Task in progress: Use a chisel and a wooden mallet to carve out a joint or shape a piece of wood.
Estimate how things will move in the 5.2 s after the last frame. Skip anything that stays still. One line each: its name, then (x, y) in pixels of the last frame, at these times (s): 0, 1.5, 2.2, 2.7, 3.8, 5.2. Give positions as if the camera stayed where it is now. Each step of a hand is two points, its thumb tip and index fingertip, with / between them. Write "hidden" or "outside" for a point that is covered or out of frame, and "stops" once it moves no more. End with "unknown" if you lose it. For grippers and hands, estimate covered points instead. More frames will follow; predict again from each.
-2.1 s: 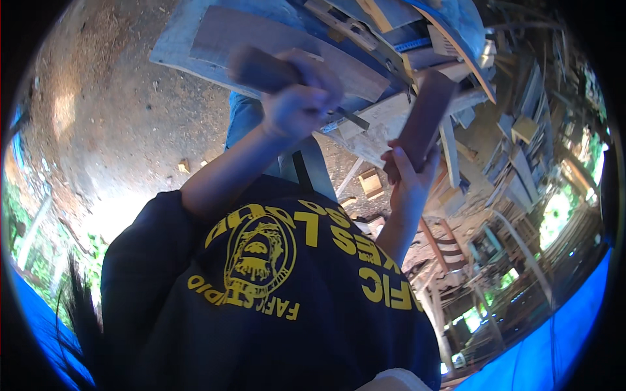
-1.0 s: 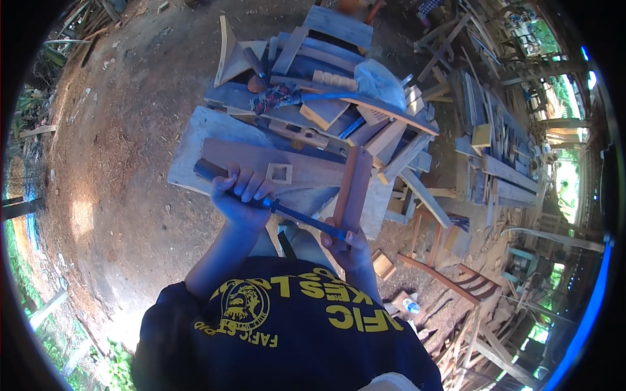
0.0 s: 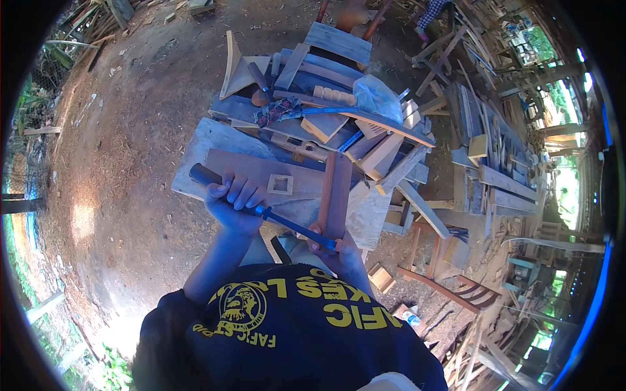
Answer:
chisel with dark wooden handle: (260, 210) (316, 207) (320, 194) (321, 190) (323, 192) (314, 184)
reddish wooden block mallet: (335, 200) (344, 234) (348, 231) (347, 231) hidden (343, 192)
left hand: (222, 185)/(225, 190) (331, 220)/(335, 211) (340, 200)/(340, 192) (342, 197)/(341, 188) (343, 197)/(341, 190) (333, 188)/(332, 179)
right hand: (340, 242)/(318, 224) (340, 244)/(352, 231) stops

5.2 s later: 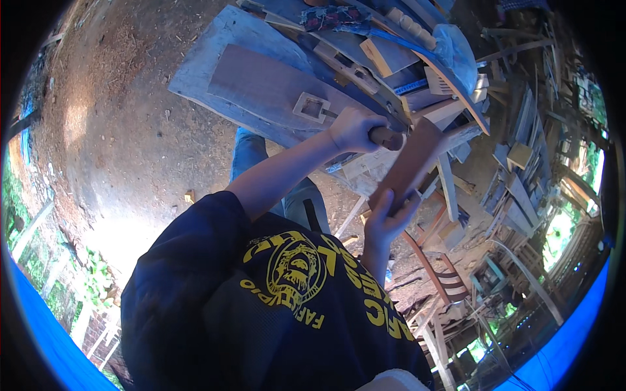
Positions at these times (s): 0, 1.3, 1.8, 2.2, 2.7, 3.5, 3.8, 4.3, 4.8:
reddish wooden block mallet: (408, 168) (447, 188) (409, 159) (462, 236) (395, 155) (470, 208) (465, 204) (469, 200) (453, 165)
right hand: (402, 181)/(423, 178) (428, 206)/(440, 200) (418, 184)/(438, 181) (417, 207)/(429, 198) (390, 183)/(405, 174) (451, 221)/(469, 211) (446, 216)/(463, 204) (455, 219)/(466, 204) (439, 178)/(447, 175)

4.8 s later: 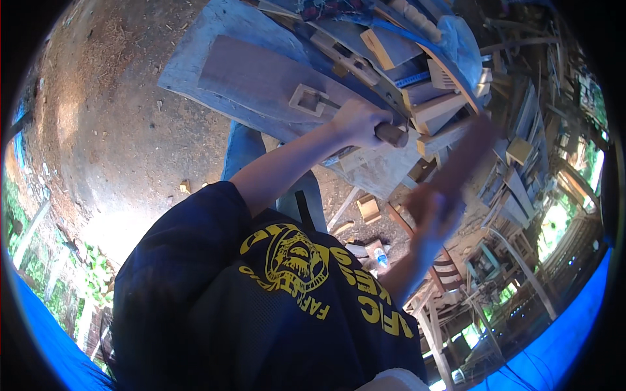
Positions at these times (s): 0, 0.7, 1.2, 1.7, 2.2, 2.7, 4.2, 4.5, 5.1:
chisel with dark wooden handle: (359, 117) (279, 129) (281, 118) (299, 95) (309, 78) (267, 61) (273, 82) (270, 67) (241, 89)
reddish wooden block mallet: (455, 170) (400, 205) (372, 208) (354, 216) (327, 208) (301, 183) (330, 155) (329, 153) (325, 149)
left hand: (386, 136)/(389, 125) (307, 127)/(321, 95) (307, 123)/(314, 99) (319, 102)/(308, 83) (319, 98)/(313, 74) (275, 76)/(266, 64) (280, 94)/(264, 84) (282, 76)/(267, 68) (247, 102)/(244, 87)
right hand: (440, 185)/(448, 179) (388, 219)/(394, 218) (361, 218)/(365, 222) (343, 224)/(345, 229) (315, 220)/(320, 225) (292, 198)/(302, 198) (327, 155)/(338, 157) (324, 155)/(336, 159) (315, 163)/(335, 155)

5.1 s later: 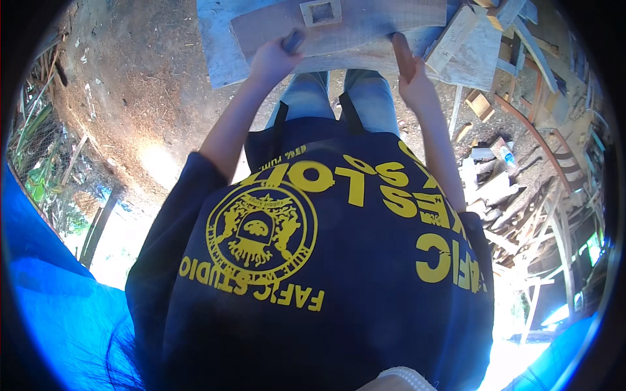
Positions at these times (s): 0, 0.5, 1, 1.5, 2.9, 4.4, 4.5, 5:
chisel with dark wooden handle: (288, 46) (242, 184) (245, 185) (258, 181) hidden (239, 181) (244, 187) (248, 189)
reddish wooden block mallet: (404, 59) (426, 126) (387, 116) (388, 124) (428, 169) hidden hidden hidden
left hand: (302, 53)/(290, 43) (260, 192)/(262, 189) (273, 183)/(267, 177) (283, 194)/(278, 178) (420, 175)/(422, 158) (266, 185)/(263, 185) (272, 175)/(268, 175) (261, 195)/(256, 193)
right hand: (402, 77)/(417, 61) (408, 178)/(432, 132) (399, 170)/(409, 124) (401, 168)/(419, 135) (429, 207)/(443, 192) (428, 171)/(436, 169) stops

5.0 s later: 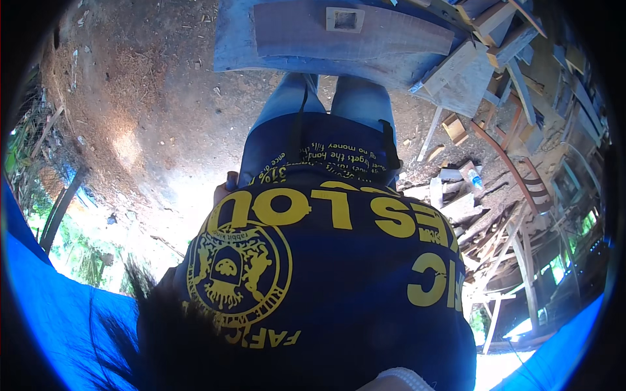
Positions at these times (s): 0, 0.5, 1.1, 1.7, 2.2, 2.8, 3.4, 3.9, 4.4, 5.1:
chisel with dark wooden handle: (232, 182) (219, 115) (423, 59) (417, 40) (417, 40) (417, 38) (414, 39) (405, 35) (415, 33) (410, 31)
reddish wooden block mallet: hidden (422, 172) (420, 153) (420, 139) (418, 137) (417, 135) (492, 119) (573, 156) (556, 126) (579, 173)
left hand: (245, 189)/(239, 187) (233, 114)/(223, 112) (449, 86)/(453, 78) (446, 60)/(449, 52) (448, 59)/(449, 51) (448, 57)/(451, 47) (445, 58)/(448, 49) (440, 52)/(439, 41) (445, 50)/(449, 39) (444, 47)/(448, 36)
right hand: (411, 183)/(414, 185) (424, 180)/(423, 182) (425, 180)/(410, 173) (422, 160)/(415, 155) (419, 157)/(412, 149) (418, 156)/(411, 147) (478, 138)/(480, 123) (560, 165)/(554, 139) (552, 138)/(536, 118) (571, 191)/(568, 158)

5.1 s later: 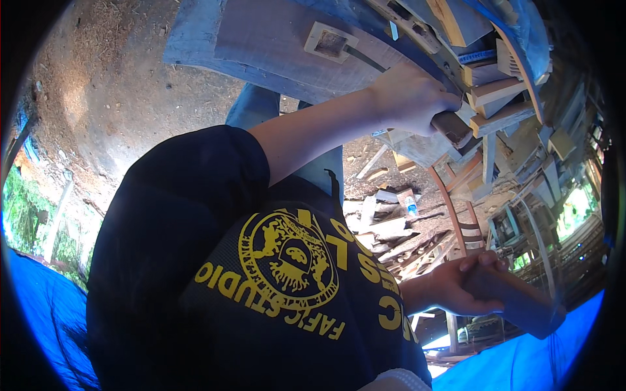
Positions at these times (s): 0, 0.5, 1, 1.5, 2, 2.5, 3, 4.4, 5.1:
reddish wooden block mallet: (513, 296) (516, 278) (519, 267) (522, 286) (522, 273) (513, 250) (517, 317) (538, 275) (523, 245)
right hand: (498, 310)/(509, 277) (506, 292)/(507, 251) (510, 278)/(499, 238) (514, 289)/(521, 256) (498, 273)/(499, 235) (497, 260)/(509, 235) (500, 287)/(519, 274) (519, 279)/(523, 254) (508, 255)/(517, 230)

